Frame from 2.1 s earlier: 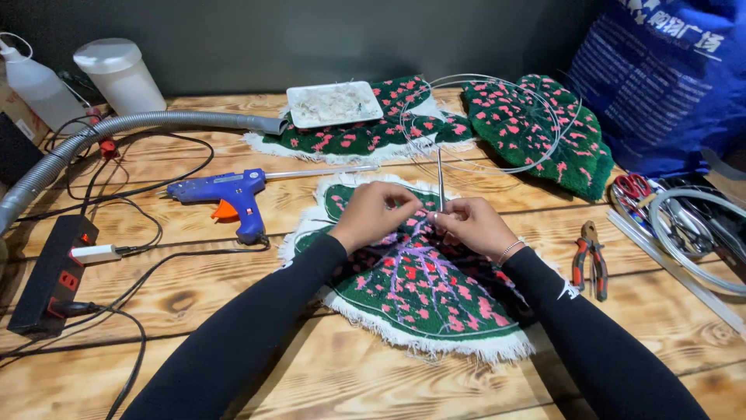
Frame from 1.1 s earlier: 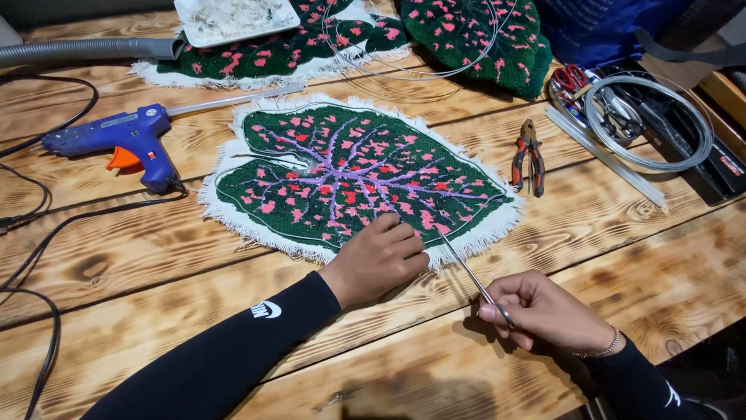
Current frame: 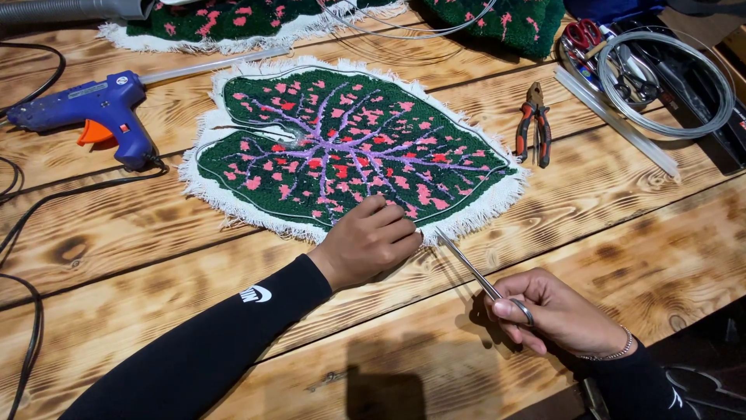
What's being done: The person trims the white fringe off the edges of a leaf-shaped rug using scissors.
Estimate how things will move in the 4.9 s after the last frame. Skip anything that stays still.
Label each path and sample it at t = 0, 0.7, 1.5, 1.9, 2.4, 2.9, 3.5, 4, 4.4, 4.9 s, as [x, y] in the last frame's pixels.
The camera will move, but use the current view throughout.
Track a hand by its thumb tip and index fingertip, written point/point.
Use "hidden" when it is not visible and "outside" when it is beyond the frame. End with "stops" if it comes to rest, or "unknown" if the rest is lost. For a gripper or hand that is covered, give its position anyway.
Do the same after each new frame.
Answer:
silver metal scissors: [481, 278] [456, 275] [440, 277] [435, 279] [433, 279] [434, 280] [437, 281] [441, 287] [436, 284] [431, 283]
left hand: [407, 245]/[409, 240] [386, 249]/[392, 240] [391, 245]/[390, 235] [395, 239]/[393, 232] [392, 241]/[392, 234] [396, 240]/[393, 233] [399, 242]/[396, 234] [386, 244]/[386, 234] [376, 245]/[381, 234] [378, 257]/[386, 246]
right hand: [494, 304]/[507, 328] [468, 297]/[469, 323] [452, 300]/[461, 326] [441, 304]/[447, 329] [436, 305]/[445, 332] [437, 308]/[449, 335] [439, 305]/[448, 334] [443, 312]/[456, 340] [442, 303]/[445, 332] [437, 303]/[440, 331]

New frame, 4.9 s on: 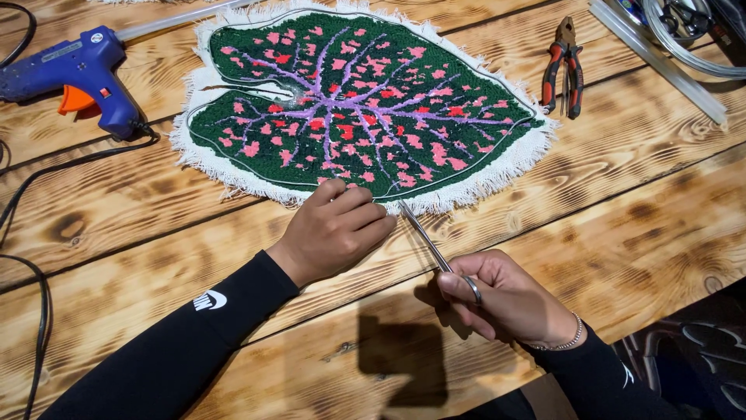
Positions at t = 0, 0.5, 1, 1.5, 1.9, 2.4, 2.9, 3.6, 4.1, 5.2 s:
silver metal scissors: [438, 255] [441, 259] [436, 258] [437, 256] [431, 258] [429, 258] [426, 261] [414, 263] stops
left hand: [381, 230]/[390, 218] [373, 228]/[377, 217] [376, 221]/[385, 209] [353, 223]/[354, 200] [346, 222]/[350, 207] [355, 221]/[360, 211] [357, 226]/[364, 215] [358, 224]/[361, 215] [362, 224]/[355, 217] [360, 225]/[363, 214]
right hand: [444, 276]/[449, 305] [449, 278]/[464, 314] [442, 277]/[456, 311] [444, 273]/[454, 309] [437, 278]/[449, 311] [436, 280]/[446, 312] [432, 282]/[436, 314] [422, 283]/[433, 313] [421, 284]/[436, 315] [413, 286]/[424, 314]

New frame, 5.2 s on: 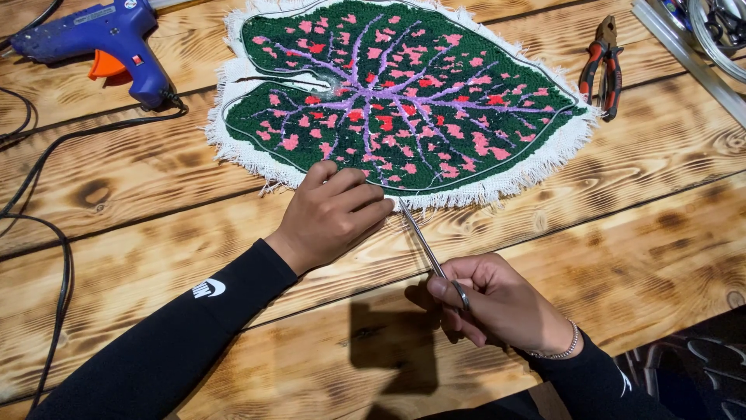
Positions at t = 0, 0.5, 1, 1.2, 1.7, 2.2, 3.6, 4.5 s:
silver metal scissors: [432, 258] [429, 260] [424, 258] [423, 258] [438, 259] [451, 264] [438, 262] [437, 260]
left hand: [384, 216]/[388, 205] [383, 216]/[390, 201] [384, 216]/[388, 200] [384, 217]/[388, 201] [384, 211]/[381, 201] [393, 214]/[400, 182] [394, 212]/[396, 206] [397, 212]/[394, 204]
right hand: [434, 281]/[443, 310] [426, 282]/[439, 311] [421, 285]/[417, 304] [419, 286]/[421, 308] [439, 285]/[440, 313] [457, 288]/[461, 318] [436, 291]/[441, 314] [439, 285]/[445, 314]

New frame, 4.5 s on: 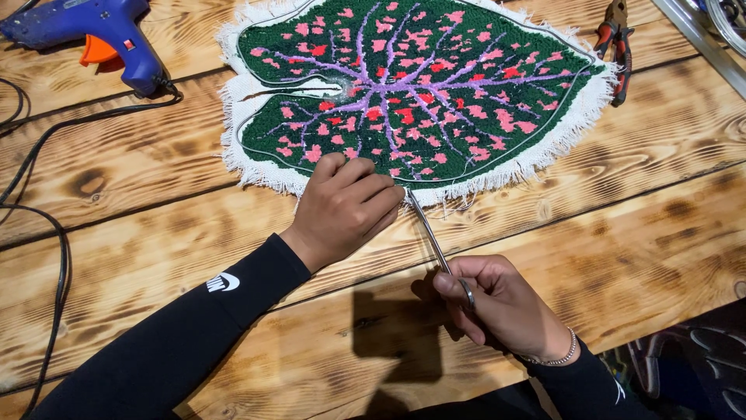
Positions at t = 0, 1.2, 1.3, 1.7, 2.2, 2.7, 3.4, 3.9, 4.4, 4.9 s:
silver metal scissors: [439, 253] [445, 253] [448, 252] [424, 248] [417, 254] [415, 252] [408, 251] stops
left hand: [399, 204]/[396, 196] [396, 200]/[394, 191] [390, 199]/[392, 181] [373, 204]/[373, 192] stops
right hand: [441, 279]/[447, 308] [447, 275]/[441, 304] [451, 274]/[445, 302] [427, 274]/[441, 305] [419, 275]/[437, 310] [416, 276]/[431, 307] [404, 280]/[415, 304] [406, 273]/[399, 297] [407, 272]/[393, 294] [409, 270]/[394, 293]

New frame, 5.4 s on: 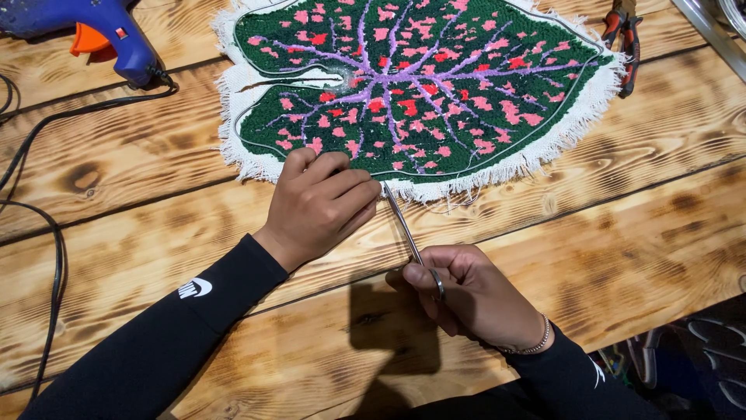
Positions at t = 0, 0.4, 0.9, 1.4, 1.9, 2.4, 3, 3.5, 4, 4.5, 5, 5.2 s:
silver metal scissors: [413, 244] [414, 244] [459, 234] [444, 261] [428, 259] [421, 255] [416, 255] [420, 256] [420, 254] [422, 257] [415, 263] [408, 265]
left hand: [376, 201]/[374, 190] [376, 201]/[374, 189] [403, 201]/[409, 197] [378, 204]/[381, 194] [375, 208]/[381, 195] [377, 206]/[379, 197] [377, 208]/[381, 197] [378, 207]/[379, 197] [379, 210]/[380, 198] [379, 207]/[378, 198] [359, 210]/[358, 201] [355, 210]/[358, 202]
right hand: [410, 270]/[397, 291] [411, 269]/[401, 291] [461, 255]/[463, 290] [451, 290]/[467, 323] [438, 283]/[447, 319] [425, 283]/[427, 310] [418, 287]/[421, 310] [424, 284]/[431, 314] [421, 283]/[430, 311] [427, 283]/[430, 313] [421, 290]/[428, 318] [410, 289]/[419, 320]

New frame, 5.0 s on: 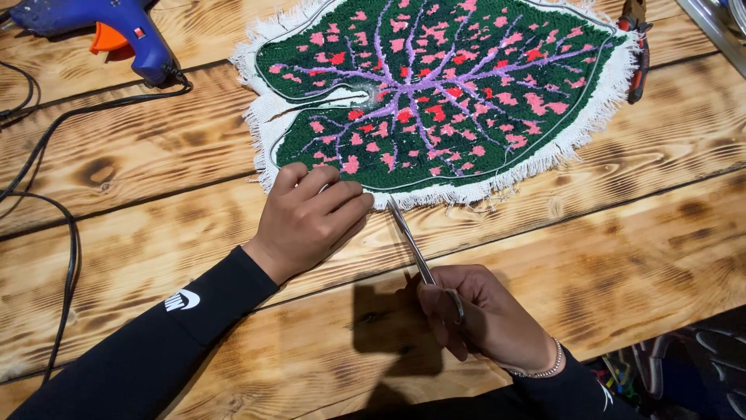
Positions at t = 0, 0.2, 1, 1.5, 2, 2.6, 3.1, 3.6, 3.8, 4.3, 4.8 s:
silver metal scissors: [422, 264] [414, 266] [404, 264] [402, 261] [402, 262] [401, 257] [397, 258] [389, 261] stops
right hand: [428, 292]/[434, 319] [417, 291]/[425, 321] [409, 290]/[423, 325] [402, 288]/[413, 320] [402, 289]/[413, 321] [399, 285]/[414, 317] [391, 286]/[409, 317] [381, 288]/[391, 318] [378, 292]/[385, 317] [381, 290]/[394, 319] [383, 286]/[396, 317]

